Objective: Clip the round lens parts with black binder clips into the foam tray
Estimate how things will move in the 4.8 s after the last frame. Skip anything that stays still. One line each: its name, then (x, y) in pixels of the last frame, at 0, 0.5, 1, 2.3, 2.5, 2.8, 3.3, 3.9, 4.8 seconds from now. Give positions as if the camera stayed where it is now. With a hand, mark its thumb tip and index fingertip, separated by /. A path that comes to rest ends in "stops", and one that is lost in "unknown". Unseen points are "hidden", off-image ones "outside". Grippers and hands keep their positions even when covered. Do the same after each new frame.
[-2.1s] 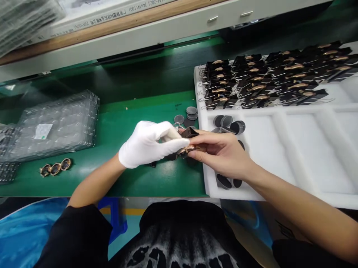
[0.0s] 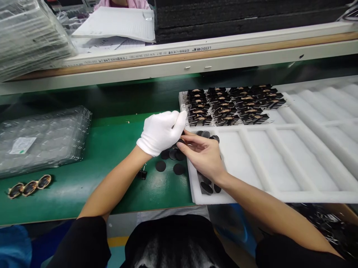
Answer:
gold round watch case: (184, 138) (179, 132) (160, 118) (171, 143) (170, 143) (167, 144) (173, 141) (181, 138) (300, 99)
dark round disc: hidden (179, 132) (160, 120) (171, 146) (170, 145) (167, 147) (172, 142) hidden hidden
black binder clip: (183, 131) (161, 125) (149, 117) (173, 129) (172, 130) (169, 132) (175, 136) (182, 142) (314, 100)
black binder clip: (143, 174) (143, 174) (143, 174) (163, 140) (164, 140) (162, 140) (163, 135) (174, 133) (288, 102)
left hand: (183, 115)/(174, 129) (163, 97)/(158, 117) (141, 94)/(145, 111) (168, 99)/(163, 122) (164, 98)/(170, 117) (169, 97)/(171, 125) (159, 96)/(155, 123) (172, 114)/(162, 130) (151, 144)/(140, 149)
right hand: (177, 144)/(176, 138) (179, 132)/(182, 129) (158, 119)/(164, 115) (167, 145)/(161, 143) (167, 143)/(162, 142) (164, 145)/(159, 142) (167, 142)/(167, 140) (176, 139)/(174, 127) (302, 103)/(300, 100)

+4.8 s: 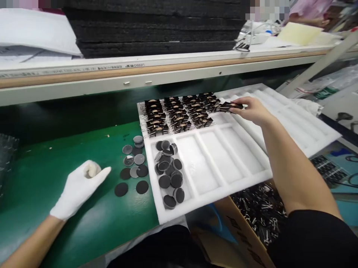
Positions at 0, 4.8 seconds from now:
right hand: (232, 108)/(230, 106) (297, 201)/(302, 200)

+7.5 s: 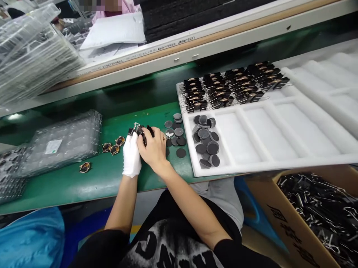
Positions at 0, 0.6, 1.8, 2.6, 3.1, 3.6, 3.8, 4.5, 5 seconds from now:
handful of black binder clips: (142, 134) (143, 139) (150, 147) stops
handful of black binder clips: hidden hidden hidden (331, 215) (337, 205) (355, 209) outside outside outside
left hand: (135, 134)/(140, 130) (144, 140)/(143, 140) (314, 250)/(335, 251) (355, 208)/(340, 197) outside/(352, 197) unknown
right hand: (140, 137)/(141, 129) (149, 146)/(150, 133) unknown

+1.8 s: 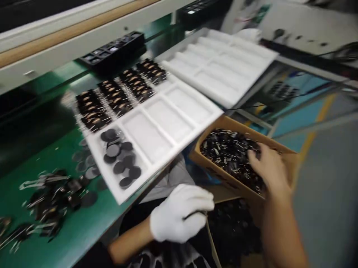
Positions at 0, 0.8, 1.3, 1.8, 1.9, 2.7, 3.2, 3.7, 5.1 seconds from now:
handful of black binder clips: hidden (235, 150) (233, 144) (238, 143) (241, 143) (267, 142) (276, 72) (47, 153) (76, 176)
left hand: (204, 223)/(215, 210) (236, 143)/(230, 140) (236, 137)/(233, 137) unknown

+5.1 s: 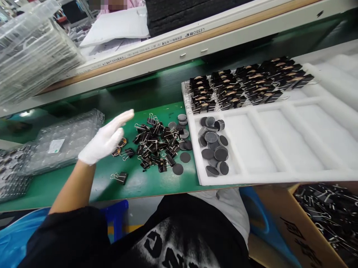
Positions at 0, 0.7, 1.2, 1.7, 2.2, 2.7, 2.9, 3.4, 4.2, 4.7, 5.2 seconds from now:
small bunch of black binder clips: hidden hidden hidden hidden (326, 202) (327, 204) (348, 209) outside (182, 74) (150, 140) (150, 140)
small bunch of black binder clips: hidden hidden (351, 236) outside outside outside outside outside (241, 121) (162, 135) (162, 137)
left hand: (125, 135)/(133, 118) (147, 169)/(145, 150) outside (316, 235)/(340, 220) (321, 220)/(327, 210) (330, 221)/(326, 210) (355, 219)/(348, 209) outside (176, 94)/(181, 90) (146, 147)/(147, 136) (136, 148)/(140, 131)

